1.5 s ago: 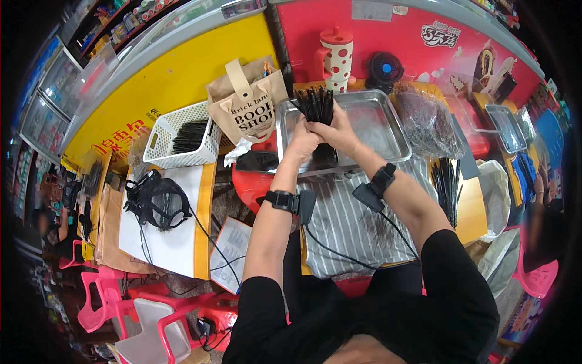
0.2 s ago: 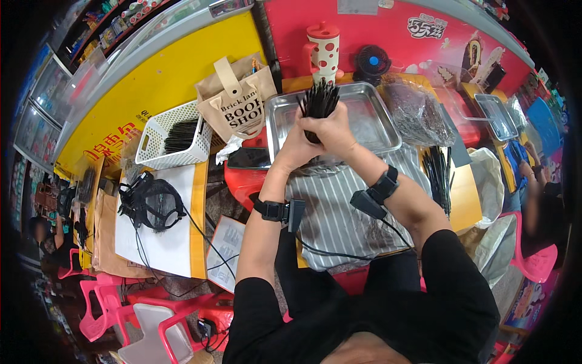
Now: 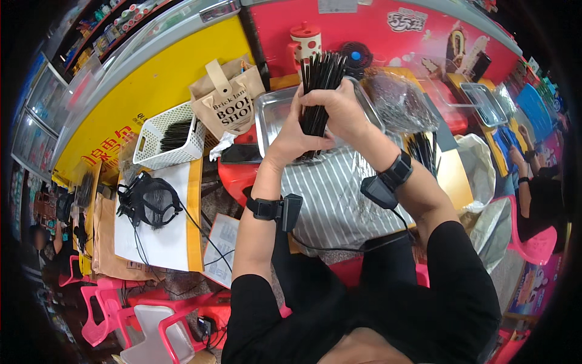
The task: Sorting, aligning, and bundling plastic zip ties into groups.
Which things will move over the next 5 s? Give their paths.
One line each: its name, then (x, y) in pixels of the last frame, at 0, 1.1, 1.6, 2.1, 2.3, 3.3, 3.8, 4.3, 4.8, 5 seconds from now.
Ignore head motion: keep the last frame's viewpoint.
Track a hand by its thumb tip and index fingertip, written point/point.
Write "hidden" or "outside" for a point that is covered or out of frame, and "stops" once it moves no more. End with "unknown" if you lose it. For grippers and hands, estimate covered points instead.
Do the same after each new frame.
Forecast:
bundle of black zip ties: (318, 98) (517, 238) (457, 255) hidden hidden hidden hidden hidden hidden hidden
pale green woven sack: (489, 233) (489, 233) (482, 244) (482, 244) (484, 244) (480, 246) stops
left hand: (335, 147)/(311, 90) (484, 263)/(500, 243) (448, 270)/(447, 270) (449, 275)/(449, 275) (451, 277)/(452, 276) (447, 290)/(448, 289) (445, 292)/(446, 290) (446, 288)/(447, 288) stops
right hand: (308, 102)/(309, 90) (515, 230)/(515, 228) (463, 266)/(461, 261) (443, 263)/(440, 257) (442, 263)/(439, 257) (440, 250)/(443, 236) (437, 256)/(440, 244) (462, 248)/(464, 248) (468, 256)/(465, 260) (482, 256)/(477, 257)

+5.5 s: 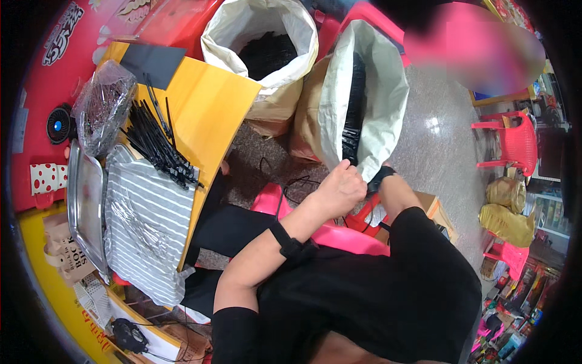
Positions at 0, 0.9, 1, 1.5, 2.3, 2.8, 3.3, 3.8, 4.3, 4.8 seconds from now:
pale green woven sack: (356, 102) (345, 98) (348, 97) (358, 99) (333, 100) (346, 101) stops
left hand: (352, 196)/(352, 194) (330, 165)/(332, 160) (326, 170)/(325, 170) (343, 181)/(343, 179) (334, 185)/(334, 182) (341, 183)/(343, 179) (341, 183)/(341, 179) (340, 183)/(342, 180) (335, 181)/(338, 178) (334, 177)/(336, 175)
right hand: (391, 121)/(384, 121) (391, 64)/(391, 60) (363, 76)/(362, 75) (364, 98)/(359, 110) (357, 110)/(347, 118) (356, 144)/(359, 141) (357, 145)/(357, 143) (355, 146)/(358, 147) (340, 146)/(345, 140) (353, 137)/(353, 133)

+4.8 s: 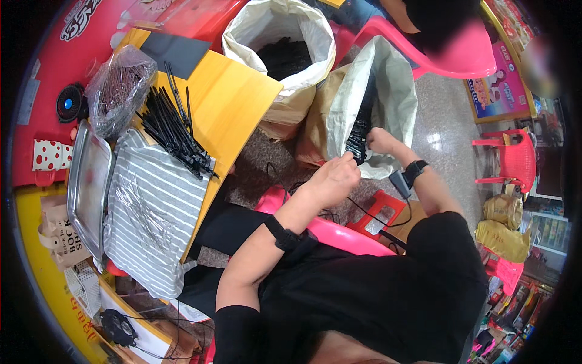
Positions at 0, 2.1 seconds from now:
pale green woven sack: (366, 109) (342, 168)
left hand: (347, 180)/(349, 178) (189, 227)/(195, 218)
right hand: (365, 145)/(365, 142) (186, 159)/(177, 146)

